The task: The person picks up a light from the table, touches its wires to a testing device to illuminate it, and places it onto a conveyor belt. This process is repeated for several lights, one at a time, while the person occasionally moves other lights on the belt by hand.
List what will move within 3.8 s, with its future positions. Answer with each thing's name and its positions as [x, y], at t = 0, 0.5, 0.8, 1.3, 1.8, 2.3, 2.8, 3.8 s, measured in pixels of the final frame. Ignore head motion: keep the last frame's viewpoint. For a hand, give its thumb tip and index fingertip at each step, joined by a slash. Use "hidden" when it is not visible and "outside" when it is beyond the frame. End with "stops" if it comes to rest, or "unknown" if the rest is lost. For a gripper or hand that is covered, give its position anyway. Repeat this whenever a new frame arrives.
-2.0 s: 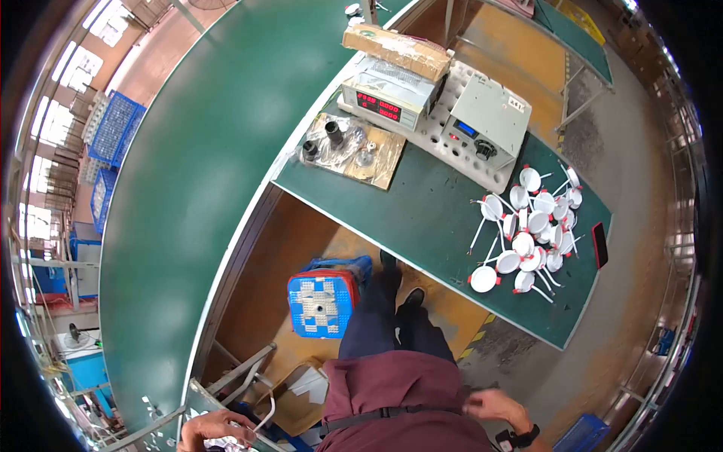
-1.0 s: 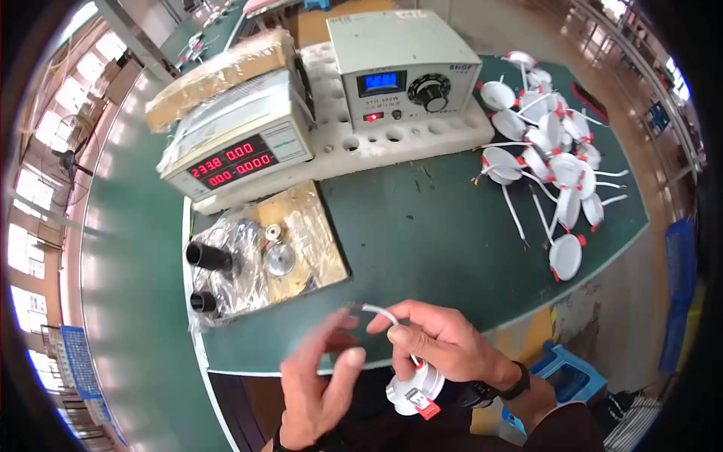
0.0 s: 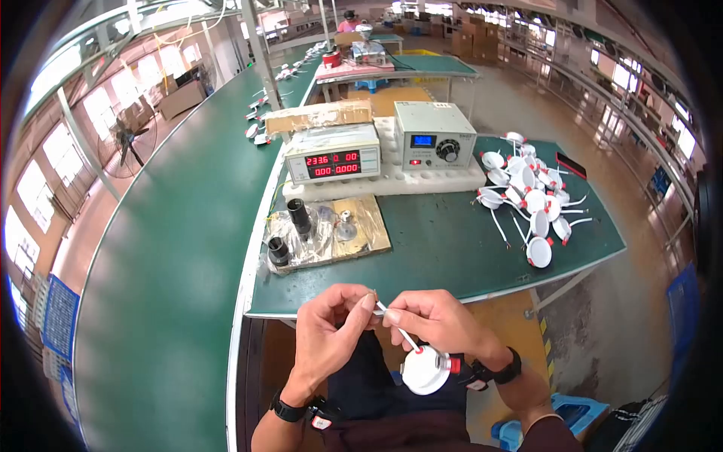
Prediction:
white round downlight with red clips: [426, 371] [417, 325] [399, 293] [384, 269] [391, 264] [388, 257] [386, 265] [392, 253]
left hand: [366, 302]/[371, 299] [360, 295]/[369, 299] [407, 309]/[384, 277] [395, 278]/[377, 250] [397, 274]/[400, 255] [396, 260]/[388, 242] [397, 276]/[383, 247] [393, 250]/[401, 238]
right hand: [391, 315]/[388, 328] [393, 278]/[388, 293] [386, 237]/[381, 244] [365, 221]/[369, 229] [359, 231]/[365, 236] [353, 227]/[359, 231] [358, 218]/[361, 224] [355, 227]/[360, 231]

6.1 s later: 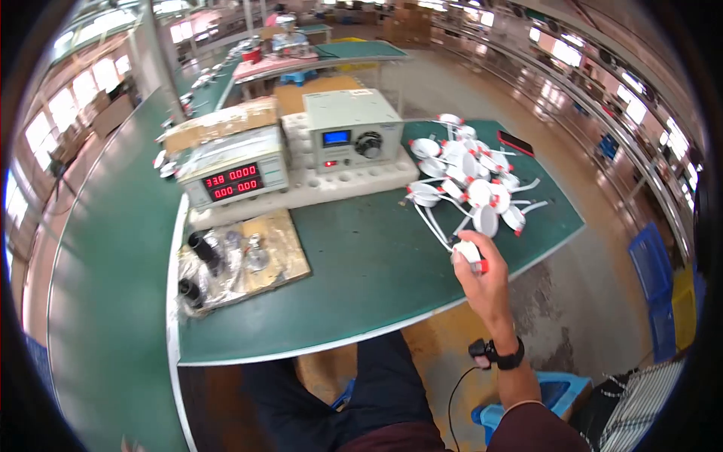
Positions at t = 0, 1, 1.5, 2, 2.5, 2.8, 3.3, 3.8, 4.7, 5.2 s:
white round downlight with red clips: [469, 255] [290, 382] [311, 382] [308, 377] [320, 342] [317, 293] [315, 289] [313, 290] [312, 288] outside
left hand: outside/[125, 448] [220, 334]/[244, 334] [226, 336]/[240, 342] [240, 336]/[252, 344] [317, 351]/[325, 322] [304, 291]/[317, 275] [304, 286]/[316, 271] [306, 284]/[316, 271] [304, 287]/[311, 273] outside
right hand: [459, 257]/[463, 237] [257, 365]/[257, 354] [260, 358]/[265, 363] [263, 347]/[265, 352] [264, 288]/[269, 299] [267, 256]/[273, 264] [268, 255]/[276, 262] [268, 255]/[276, 262] [267, 254]/[277, 263] [363, 254]/[368, 257]

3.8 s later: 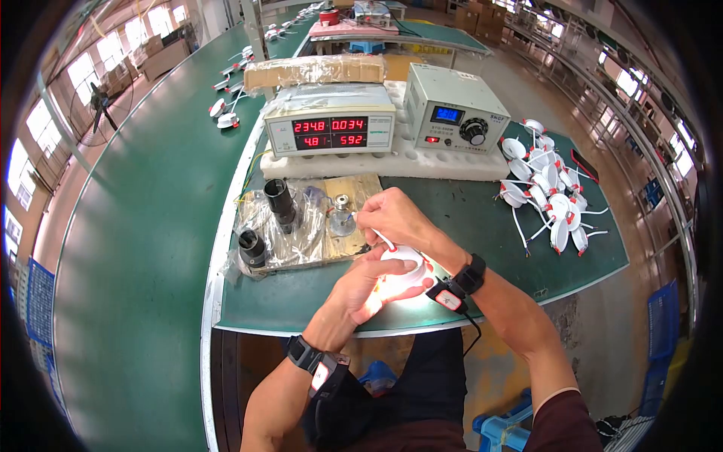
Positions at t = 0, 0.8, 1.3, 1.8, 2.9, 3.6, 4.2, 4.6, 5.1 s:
white round downlight with red clips: [402, 269] [406, 268] outside hidden hidden hidden hidden hidden hidden
white round downlight with red clips: [559, 235] [559, 235] [559, 235] [558, 234] [403, 387] [401, 362] [400, 282] [394, 268] [393, 269]
left hand: [409, 263]/[414, 250] [407, 266]/[410, 251] outside/[157, 451] [142, 413]/[119, 392] [350, 317]/[359, 313] [362, 324]/[374, 313] [413, 284]/[406, 257] [400, 267]/[403, 248] [398, 268]/[405, 248]
right hand: [363, 222]/[368, 232] [360, 221]/[367, 232] [474, 243]/[473, 246] [549, 238]/[559, 217] [374, 347]/[371, 350] [380, 302]/[377, 318] [366, 231]/[371, 238] [358, 220]/[365, 225] [360, 221]/[367, 228]

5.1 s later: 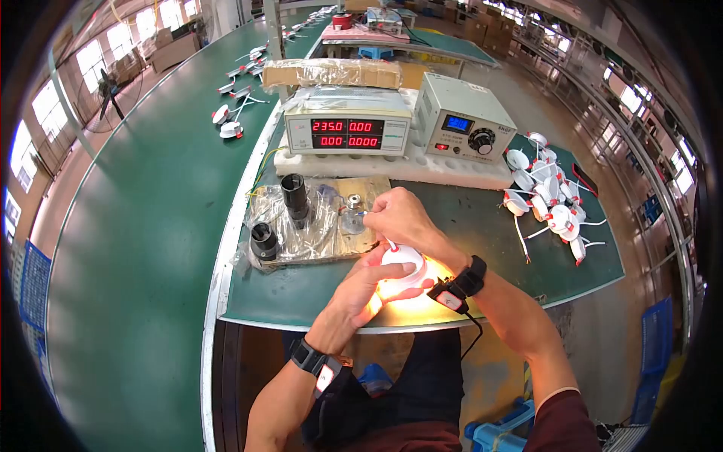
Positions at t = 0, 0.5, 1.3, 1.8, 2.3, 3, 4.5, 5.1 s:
white round downlight with red clips: [402, 268] [401, 269] outside hidden hidden hidden hidden hidden
white round downlight with red clips: [230, 131] [230, 131] [230, 131] hidden hidden [337, 385] [409, 316] [415, 273]
left hand: [410, 265]/[415, 247] [411, 266]/[413, 251] outside [156, 250]/[150, 233] unknown
right hand: [373, 220]/[379, 227] [371, 220]/[379, 227] [403, 306]/[409, 314] [441, 316]/[444, 322] unknown

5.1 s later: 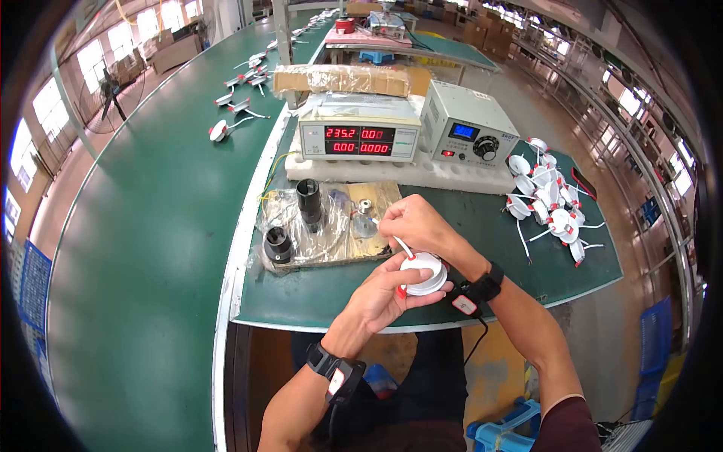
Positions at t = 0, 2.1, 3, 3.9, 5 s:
white round downlight with red clips: [517, 207] [506, 221] [419, 357] [428, 300] [414, 271]
left hand: [425, 270]/[433, 254] [139, 449]/outside [372, 331]/[375, 328] [440, 300]/[438, 273] [420, 263]/[422, 241]
right hand: [387, 230]/[390, 239] [496, 262]/[488, 257] [399, 352]/[388, 342] [391, 241]/[396, 253] [383, 225]/[395, 229]

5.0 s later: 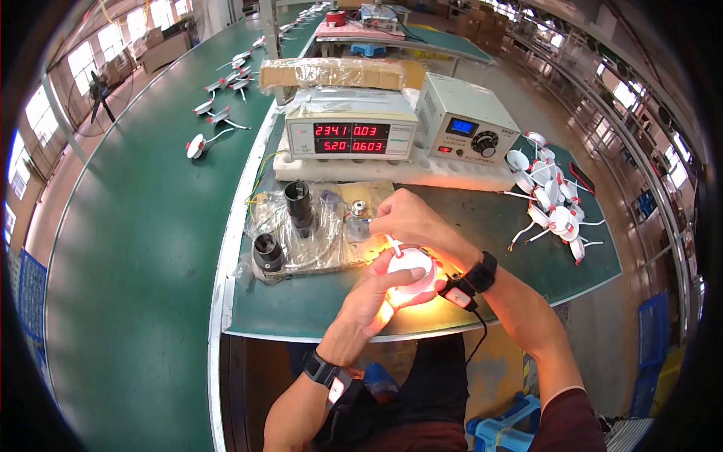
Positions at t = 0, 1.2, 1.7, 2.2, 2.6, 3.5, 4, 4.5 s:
white round downlight with red clips: [411, 275] outside hidden hidden hidden hidden hidden hidden
white round downlight with red clips: [195, 146] [195, 146] [195, 146] [178, 181] [338, 396] [410, 404] [435, 402] [431, 350]
left hand: [418, 272]/[420, 247] outside [145, 252]/[129, 234] [178, 188]/[180, 180] [321, 397]/[324, 370] [361, 367]/[367, 370] [372, 349]/[374, 366] [438, 371]/[435, 328]
right hand: [378, 229]/[390, 232] [409, 322]/[419, 329] [479, 334]/[483, 338] [453, 342]/[452, 345] [314, 371]/[308, 349] [394, 371]/[387, 378] [403, 379]/[403, 389] [411, 297]/[405, 309]

